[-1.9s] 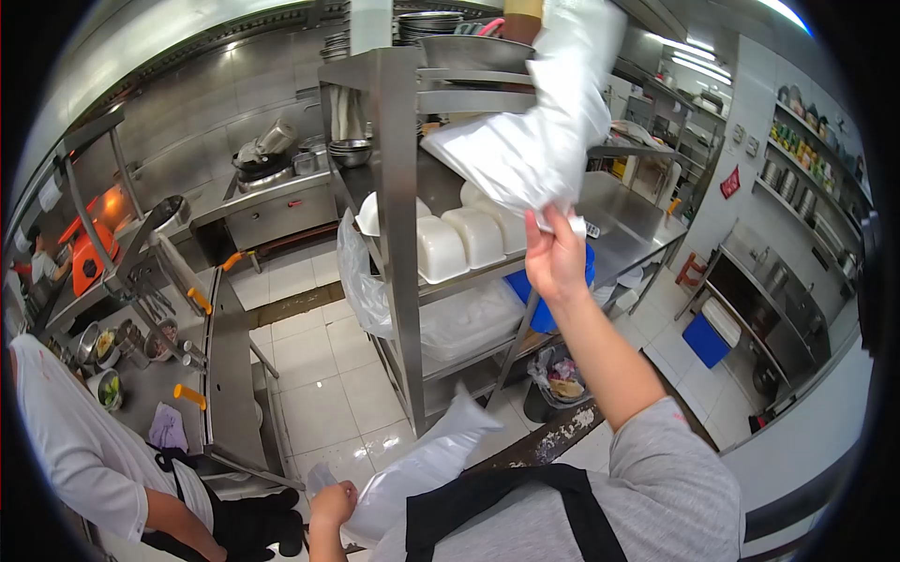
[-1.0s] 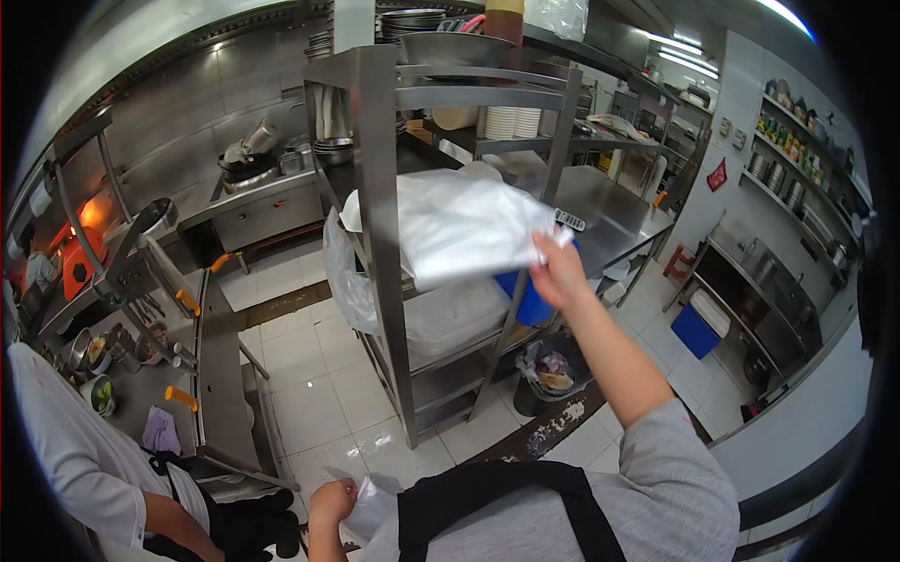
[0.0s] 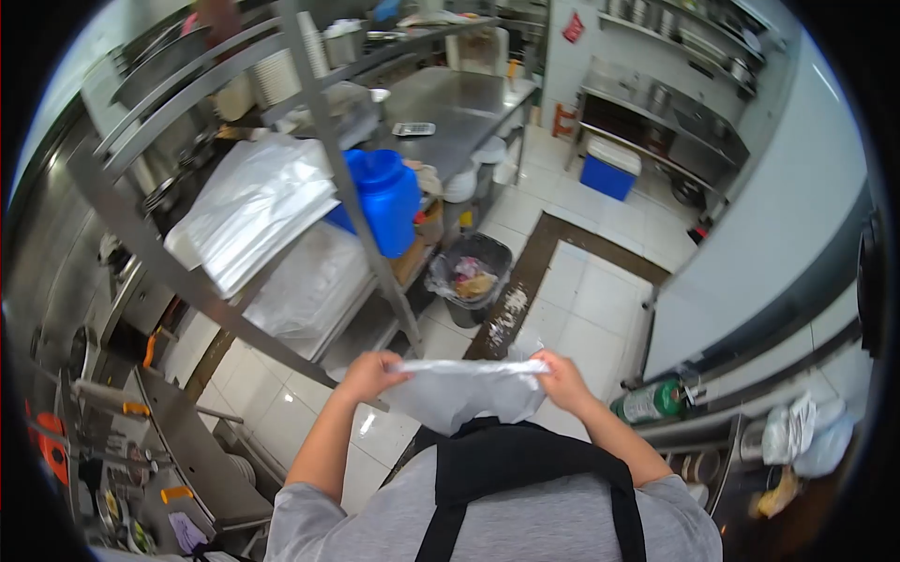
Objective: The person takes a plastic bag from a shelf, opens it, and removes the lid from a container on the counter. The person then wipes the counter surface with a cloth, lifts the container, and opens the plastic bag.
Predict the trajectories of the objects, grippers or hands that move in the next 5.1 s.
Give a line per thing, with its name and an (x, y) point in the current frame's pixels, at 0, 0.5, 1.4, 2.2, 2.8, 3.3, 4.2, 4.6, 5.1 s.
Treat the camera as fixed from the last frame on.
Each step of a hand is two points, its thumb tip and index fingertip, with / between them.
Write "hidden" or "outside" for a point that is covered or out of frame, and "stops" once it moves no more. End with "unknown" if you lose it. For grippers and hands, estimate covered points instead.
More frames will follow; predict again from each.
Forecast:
single translucent plastic bag: (464, 389) (667, 434) (731, 492) (729, 546) outside outside outside hidden hidden
left hand: (409, 378)/(399, 373) (623, 331)/(622, 328) (736, 484)/(735, 481) (743, 532)/(741, 531) outside outside outside unknown
right hand: (536, 371)/(530, 365) (743, 465)/(738, 458) (741, 503)/(738, 505) outside outside outside outside unknown

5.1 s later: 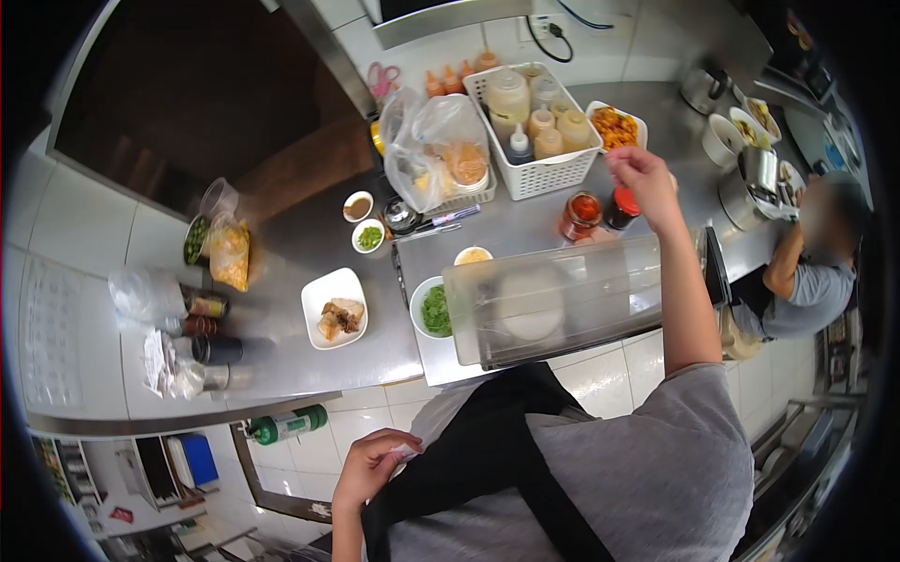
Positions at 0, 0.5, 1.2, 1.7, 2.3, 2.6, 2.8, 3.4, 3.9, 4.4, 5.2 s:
single translucent plastic bag: (429, 424) (389, 461) (447, 465) (474, 502) (481, 503) (481, 501) (482, 500) (485, 489) (484, 489) (484, 484) (486, 481)
left hand: (404, 451)/(418, 444) (383, 470)/(393, 469) (445, 492)/(450, 485) (478, 499)/(484, 492) (485, 501)/(491, 492) (485, 500)/(489, 492) (486, 498)/(491, 491) (485, 485)/(491, 479) stops
right hand: (610, 158)/(605, 157) (440, 142)/(447, 141) (445, 151)/(444, 150) (452, 158)/(436, 153) (453, 168)/(448, 166) (457, 156)/(447, 152) (462, 153)/(451, 151) (612, 100)/(610, 99) (623, 100)/(623, 99) (624, 103)/(617, 101) (625, 115)/(619, 111)

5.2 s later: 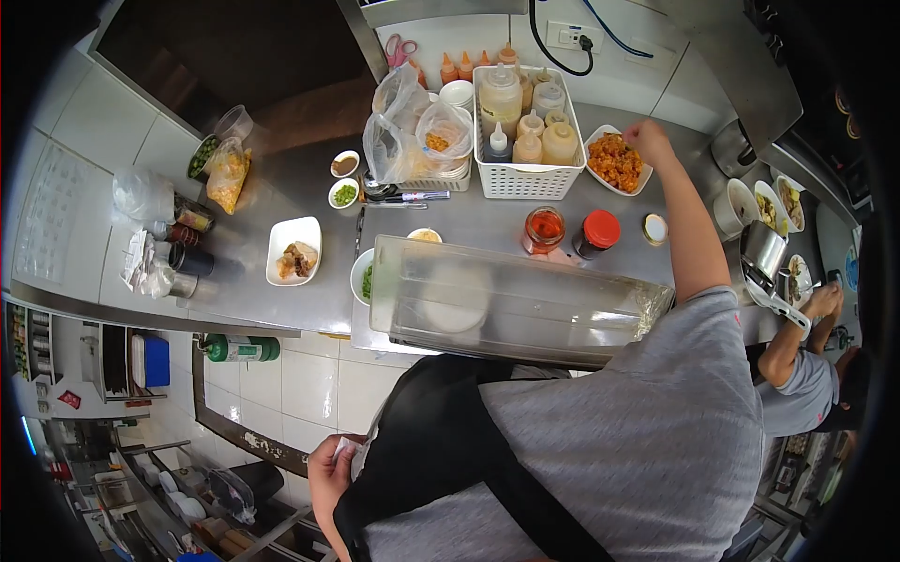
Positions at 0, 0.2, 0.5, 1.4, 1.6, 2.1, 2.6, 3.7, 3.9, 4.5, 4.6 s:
single translucent plastic bag: (354, 447) (357, 451) (359, 449) (412, 401) (416, 394) (413, 392) (402, 401) (372, 428) (373, 422) (298, 419) (275, 425)
white bowl of orange fried food: (616, 160) (616, 160) (616, 160) (616, 160) (616, 160) (616, 160) (616, 160) (629, 168) (651, 176) (420, 330) (360, 345)
small clear plastic scrap: hidden hidden hidden (694, 301) (694, 301) (682, 281) (676, 281) (663, 277) (663, 277) hidden hidden
left hand: (352, 446)/(358, 441) (348, 445)/(353, 441) (352, 446)/(357, 438) (406, 367)/(413, 362) (408, 349)/(416, 346) (401, 351)/(411, 351) (388, 363)/(398, 363) (334, 398)/(357, 403) (340, 390)/(368, 409) (354, 407)/(365, 398) (325, 410)/(333, 398)
right hand: (631, 146)/(627, 141) (630, 147)/(625, 138) (649, 134)/(651, 146) (701, 267)/(698, 276) (692, 301)/(688, 287) (684, 291)/(682, 284) (676, 267)/(679, 275) (655, 179)/(654, 176) (680, 190)/(681, 182) (472, 279)/(440, 258) (395, 292)/(368, 276)

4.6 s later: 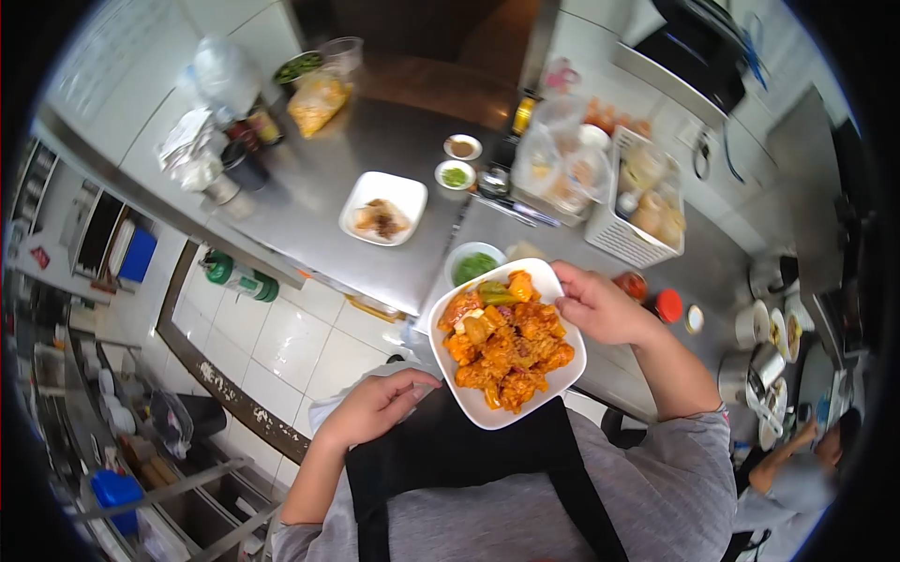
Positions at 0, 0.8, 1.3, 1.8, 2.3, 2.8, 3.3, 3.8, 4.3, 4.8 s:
single translucent plastic bag: (345, 398) (205, 347) (216, 289) (290, 319) (375, 382) (452, 421) (459, 434) (469, 452) (450, 452) (454, 451)
white bowl of orange fried food: (506, 341) (370, 125) (363, 118) stops
gold jar lid with white underside: (695, 318) (695, 318) (695, 318) (695, 318) (695, 318) (695, 318) (692, 322) (650, 284) (642, 287) (638, 283)
left hand: (421, 396)/(433, 385) (208, 363)/(201, 334) (218, 256)/(221, 256) (282, 326)/(292, 321) (358, 396)/(357, 386) (430, 454)/(418, 447) (450, 466)/(436, 456) (464, 478)/(452, 474) (444, 483)/(432, 479) (448, 482)/(437, 479)
right hand: (557, 302)/(533, 277) (379, 136)/(385, 142) (234, 285)/(244, 284) (331, 316)/(335, 324) (441, 386)/(446, 372) (697, 330)/(709, 305) (689, 330)/(697, 309) (647, 298)/(663, 290) (643, 308)/(635, 272) (632, 304)/(639, 273)

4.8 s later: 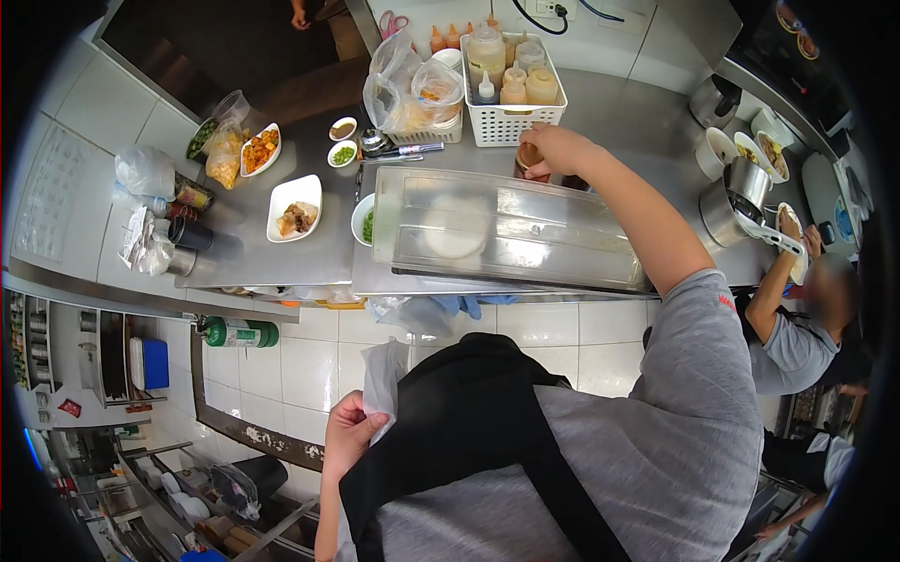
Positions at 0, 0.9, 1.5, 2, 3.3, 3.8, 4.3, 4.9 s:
single translucent plastic bag: (381, 379) (400, 344) (364, 299) (371, 344) (434, 521) hidden hidden hidden
gold jar lid with white underside: (530, 153) (505, 151) stops
glass jar of red chili sauce: (532, 169) (510, 166) (508, 157) stops
left hand: (387, 413)/(376, 413) (396, 373)/(388, 372) (332, 314)/(343, 311) (339, 336)/(355, 330) (419, 496)/(412, 490) unknown
right hand: (533, 175)/(527, 144) (505, 170)/(511, 133) (572, 174)/(595, 152) (503, 253)/(533, 238) (468, 543)/(466, 538) (499, 506)/(498, 505) (522, 465)/(519, 467) (511, 446)/(508, 448)

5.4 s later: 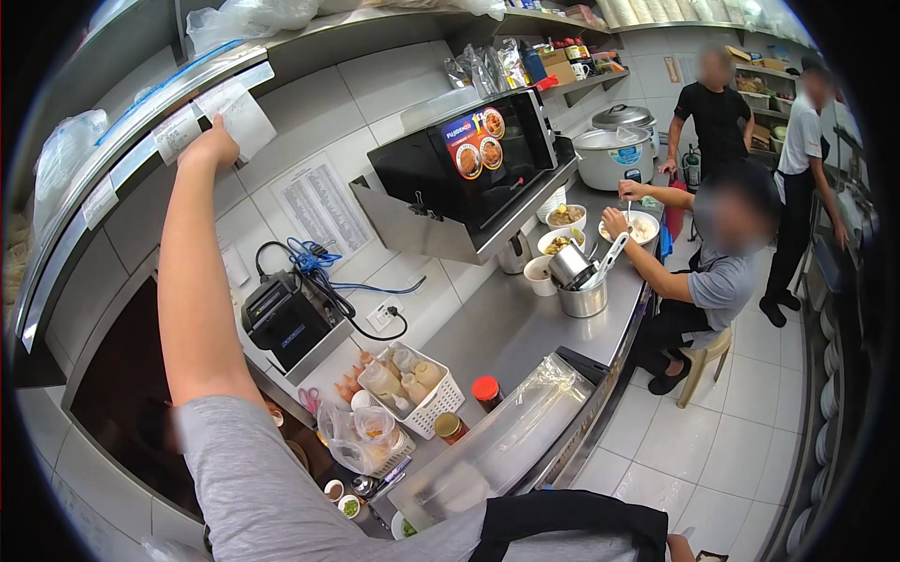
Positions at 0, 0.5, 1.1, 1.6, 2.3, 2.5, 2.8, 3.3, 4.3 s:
single translucent plastic bag: hidden hidden (652, 543) outside outside outside outside outside outside
left hand: (218, 143)/(216, 114) (246, 139)/(248, 98) (638, 543)/(631, 529) outside outside outside outside outside outside
right hand: (657, 546)/(658, 548) (655, 557)/(657, 558) (656, 523)/(657, 525) outside outside outside outside outside unknown

